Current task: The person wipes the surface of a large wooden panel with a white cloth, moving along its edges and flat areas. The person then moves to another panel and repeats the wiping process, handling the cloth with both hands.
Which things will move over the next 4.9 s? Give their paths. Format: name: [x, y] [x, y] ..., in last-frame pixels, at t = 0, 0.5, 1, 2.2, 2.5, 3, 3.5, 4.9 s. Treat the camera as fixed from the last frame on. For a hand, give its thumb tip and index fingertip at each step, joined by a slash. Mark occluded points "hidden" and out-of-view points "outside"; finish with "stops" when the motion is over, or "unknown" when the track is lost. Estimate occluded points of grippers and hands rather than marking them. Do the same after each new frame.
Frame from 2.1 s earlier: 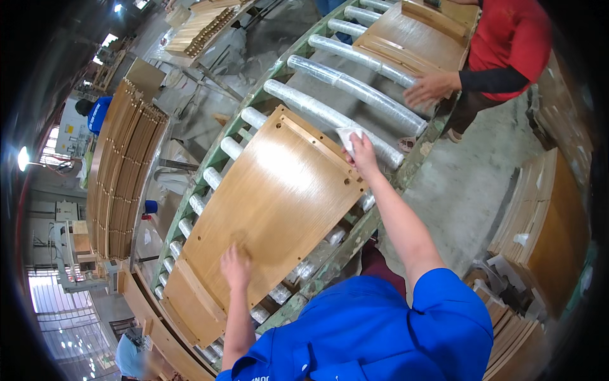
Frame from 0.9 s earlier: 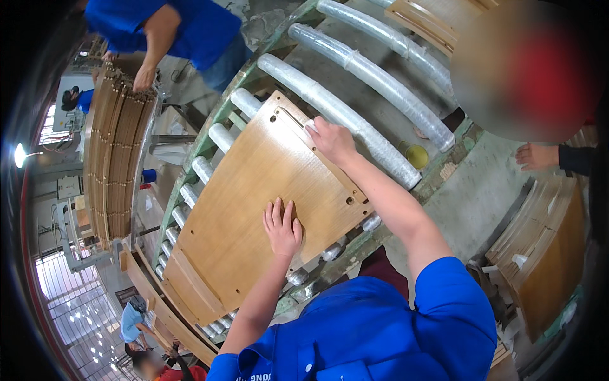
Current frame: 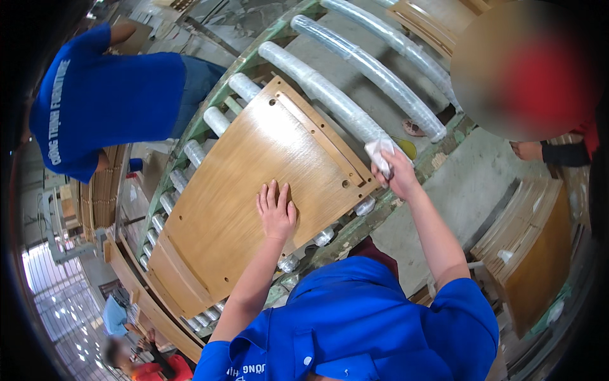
white cloth: [380, 154] [285, 75] [284, 72] [335, 121] [360, 146] [387, 163] [402, 165] [215, 222]
left hand: [291, 203]/[286, 185] [293, 204]/[286, 186] [293, 202]/[287, 184] [291, 199]/[285, 182] [293, 195]/[287, 178] [294, 191]/[288, 173] [304, 165]/[298, 148] unknown
right hand: [382, 152]/[371, 147] [279, 69]/[288, 68] [278, 72]/[290, 70] [330, 120]/[341, 121] [356, 146]/[368, 146] [382, 163]/[392, 165] [409, 160]/[394, 145] [212, 224]/[221, 223]

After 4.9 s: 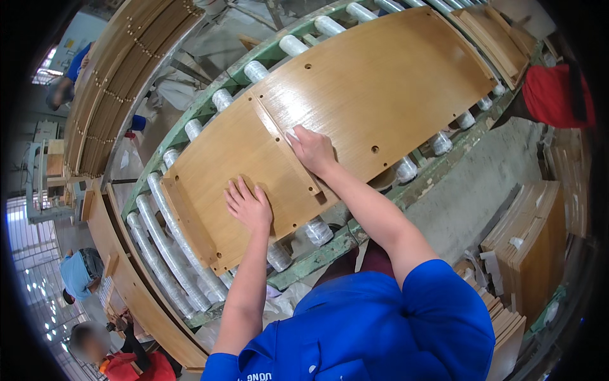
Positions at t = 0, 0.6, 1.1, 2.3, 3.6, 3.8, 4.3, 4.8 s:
white cloth: [291, 135] [325, 154] [268, 90] [319, 155] [241, 187] [194, 240] [195, 239] [169, 187]
right hand: [288, 136]/[298, 138] [325, 147]/[322, 151] [264, 88]/[274, 88] [314, 157]/[325, 158] [242, 186]/[239, 188] [188, 239]/[193, 237] [192, 245]/[195, 232] [166, 193]/[170, 182]

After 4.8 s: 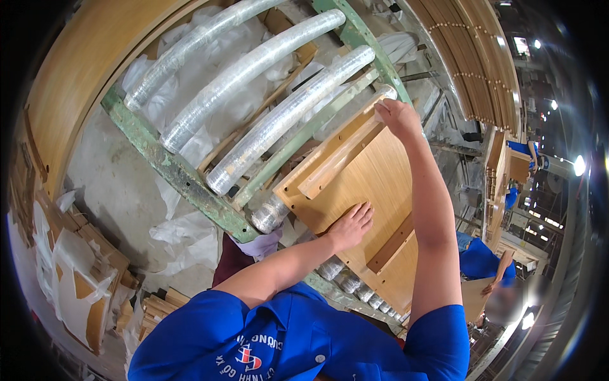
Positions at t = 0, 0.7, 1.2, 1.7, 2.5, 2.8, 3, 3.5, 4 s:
white cloth: [381, 110] [386, 94] [364, 119] [349, 131] [291, 180] [295, 185] [298, 194] [302, 202] [313, 218]
left hand: [364, 232]/[372, 217] [364, 233]/[372, 218] [364, 235]/[371, 218] [363, 234]/[371, 218] [368, 228]/[372, 211] [360, 242]/[367, 230] [324, 269]/[329, 261] [287, 259]/[291, 250] [283, 251]/[288, 244]
right hand: [376, 106]/[383, 110] [384, 90]/[391, 95] [363, 112]/[372, 119] [346, 127]/[356, 132] [290, 180]/[303, 179] [293, 185]/[303, 181] [298, 195]/[302, 189] [300, 201]/[310, 203] [312, 217]/[318, 222]

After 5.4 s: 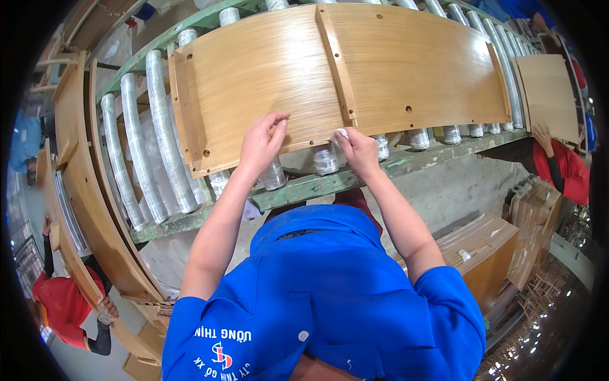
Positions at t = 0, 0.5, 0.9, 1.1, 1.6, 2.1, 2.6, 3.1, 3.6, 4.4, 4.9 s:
white cloth: [340, 136] [413, 128] [418, 127] [417, 128] [417, 126] [424, 126] [442, 126] [439, 126] [461, 125] [471, 123] [482, 124]
left hand: [284, 123]/[285, 116] [312, 103]/[295, 79] unknown
right hand: [336, 134]/[343, 137] [416, 123]/[415, 126] [420, 122]/[419, 124] [420, 122]/[418, 125] [422, 121]/[418, 124] [429, 122]/[425, 124] [447, 121]/[442, 124] [445, 121]/[439, 123] [467, 121]/[460, 124] [478, 121]/[471, 124] [487, 122]/[481, 125]

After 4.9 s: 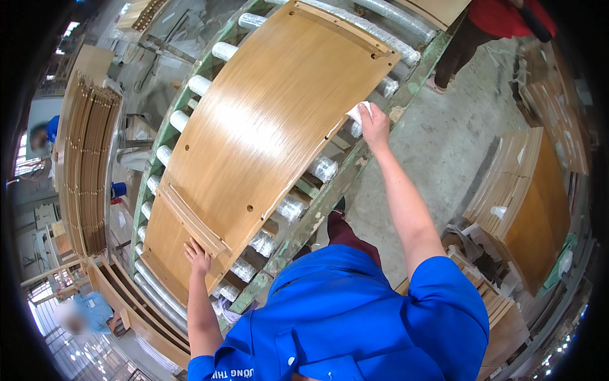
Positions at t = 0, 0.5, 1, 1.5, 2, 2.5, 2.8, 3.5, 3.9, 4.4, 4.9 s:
white cloth: [359, 111] [379, 89] [401, 68] [397, 62] stops
right hand: [360, 103]/[363, 110] [381, 81]/[382, 88] [405, 59]/[406, 67] [398, 53]/[402, 61] stops

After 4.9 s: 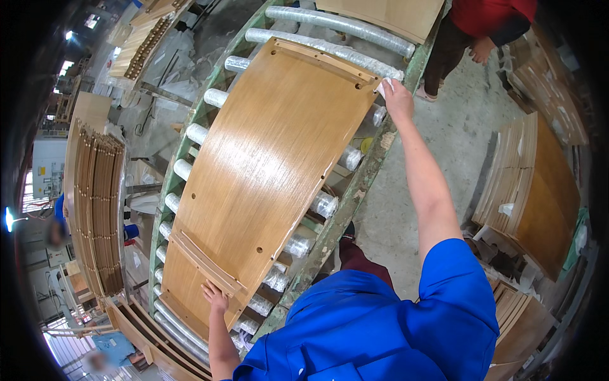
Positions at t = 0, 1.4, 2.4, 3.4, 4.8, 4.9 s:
white cloth: [383, 88] [382, 88] [386, 85] [388, 88] [274, 317] [273, 321]
right hand: [383, 80]/[389, 85] [379, 80]/[386, 78] [384, 78]/[390, 83] [394, 81]/[390, 85] [268, 309]/[270, 315] [267, 314]/[269, 320]

